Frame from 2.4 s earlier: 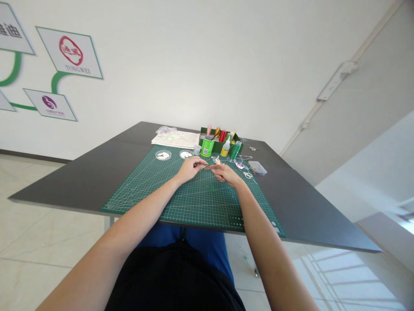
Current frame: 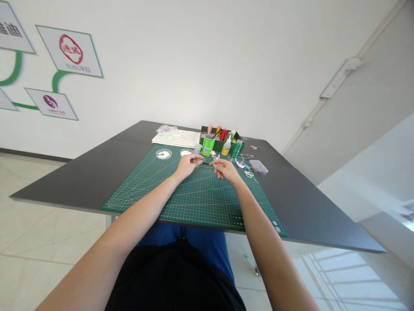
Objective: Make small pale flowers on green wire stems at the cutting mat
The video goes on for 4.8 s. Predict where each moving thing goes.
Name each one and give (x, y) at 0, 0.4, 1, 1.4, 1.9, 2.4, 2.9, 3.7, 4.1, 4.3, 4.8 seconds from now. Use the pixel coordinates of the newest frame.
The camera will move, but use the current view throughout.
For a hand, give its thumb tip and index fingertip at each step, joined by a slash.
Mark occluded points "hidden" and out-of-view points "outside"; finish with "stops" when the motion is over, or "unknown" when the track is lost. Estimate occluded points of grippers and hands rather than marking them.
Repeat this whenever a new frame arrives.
small pale flower on green wire stem: (209, 156) (210, 158) (211, 160) (212, 162) (211, 160) (209, 157) (205, 154) stops
right hand: (212, 166)/(210, 166) (209, 168)/(207, 162) (203, 174)/(202, 164) (202, 175)/(202, 170) (204, 169)/(204, 168) (207, 168)/(205, 169) (208, 168)/(206, 169) (218, 169)/(215, 169) (221, 169)/(218, 169) (226, 170)/(222, 168) (230, 168)/(228, 167)

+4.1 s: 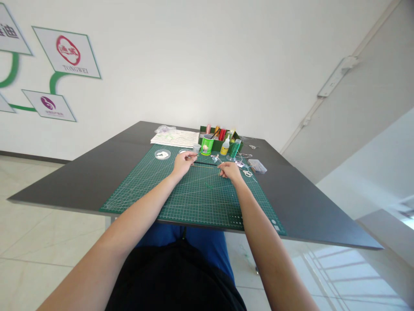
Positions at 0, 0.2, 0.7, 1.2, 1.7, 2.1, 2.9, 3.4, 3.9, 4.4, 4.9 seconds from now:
small pale flower on green wire stem: (201, 152) (200, 152) (200, 152) (202, 153) (207, 157) (209, 159) (209, 160) (208, 159) (204, 158) (205, 163) (206, 167)
left hand: (197, 158)/(198, 155) (197, 158)/(198, 155) (197, 158)/(198, 155) (197, 159)/(199, 157) (200, 162)/(202, 160) (202, 164)/(204, 162) (203, 165)/(204, 162) (201, 163)/(203, 161) (197, 163)/(199, 161) (197, 167)/(199, 167) (197, 168)/(200, 169)
right hand: (220, 169)/(217, 168) (224, 169)/(221, 168) (229, 168)/(227, 167) (217, 163)/(217, 157) (207, 167)/(207, 154) (203, 172)/(202, 158) (205, 165)/(204, 165) (205, 170)/(201, 170) (203, 174)/(198, 174) (203, 175)/(197, 176) (203, 170)/(200, 172)

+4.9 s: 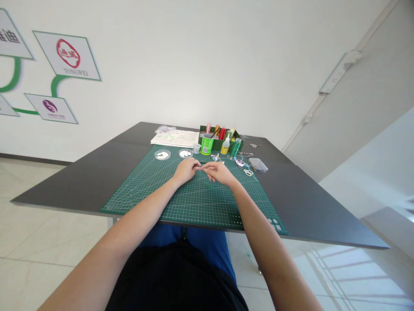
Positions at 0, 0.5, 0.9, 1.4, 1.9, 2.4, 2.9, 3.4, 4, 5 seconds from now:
small pale flower on green wire stem: (206, 167) (208, 170) (210, 171) (211, 173) (212, 174) (213, 175) stops
left hand: (198, 168)/(201, 168) (200, 170)/(202, 170) (202, 172)/(204, 172) (202, 173)/(205, 174) (202, 173)/(205, 175) (203, 173)/(206, 175) (205, 173)/(208, 175) stops
right hand: (203, 170)/(200, 172) (206, 166)/(203, 167) (209, 164)/(206, 165) (210, 164)/(206, 165) (211, 164)/(208, 165) (211, 166)/(208, 167) (212, 168)/(209, 170) (212, 172)/(208, 174) stops

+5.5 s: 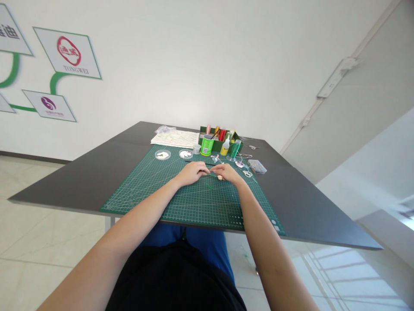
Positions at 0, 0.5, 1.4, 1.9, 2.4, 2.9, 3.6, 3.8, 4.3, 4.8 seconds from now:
small pale flower on green wire stem: (215, 175) (216, 170) (209, 157) (210, 159) (209, 158) (208, 156) (207, 155) (207, 156) (206, 158) (205, 160)
left hand: (207, 174)/(210, 175) (207, 171)/(209, 171) (204, 163)/(204, 160) (206, 166)/(206, 162) (205, 164)/(205, 161) (203, 162)/(204, 160) (201, 163)/(202, 160) (200, 162)/(202, 160) (198, 163)/(201, 161) (196, 163)/(200, 162)
right hand: (213, 172)/(209, 173) (216, 168)/(213, 169) (208, 169)/(207, 157) (203, 171)/(202, 164) (205, 167)/(202, 165) (206, 167)/(201, 164) (206, 167)/(201, 163) (206, 167)/(201, 165) (206, 169)/(202, 169) (205, 170)/(201, 171)

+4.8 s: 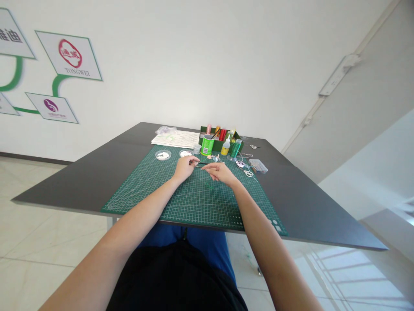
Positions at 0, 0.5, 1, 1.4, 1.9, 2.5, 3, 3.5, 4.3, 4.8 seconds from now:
small pale flower on green wire stem: (205, 160) (206, 164) (208, 167) (209, 170) (211, 172) (214, 175) (216, 175) (217, 175) (218, 172) (218, 169)
left hand: (196, 163)/(200, 162) (196, 166)/(201, 165) (198, 167)/(202, 167) (199, 169)/(204, 170) (201, 171)/(205, 172) (204, 173)/(208, 175) (206, 174)/(210, 175) (207, 174)/(211, 176) (209, 172)/(211, 173) (209, 170)/(211, 171)
right hand: (205, 170)/(201, 171) (205, 170)/(201, 171) (208, 166)/(205, 167) (210, 164)/(207, 166) (213, 165)/(209, 166) (214, 164)/(210, 166) (215, 164)/(212, 167) stops

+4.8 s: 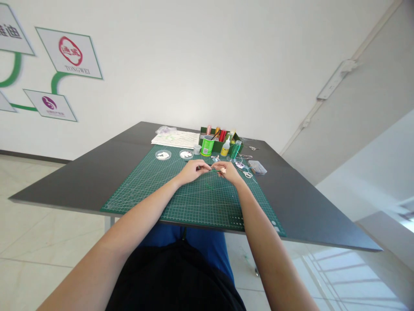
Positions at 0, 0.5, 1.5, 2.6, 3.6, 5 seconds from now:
small pale flower on green wire stem: (218, 170) (218, 170) (216, 167) (215, 163) (210, 156) (204, 154)
left hand: (209, 171)/(211, 171) (209, 170)/(211, 170) (207, 168)/(209, 168) (206, 166)/(209, 165) (203, 163)/(204, 160) (198, 162)/(200, 158)

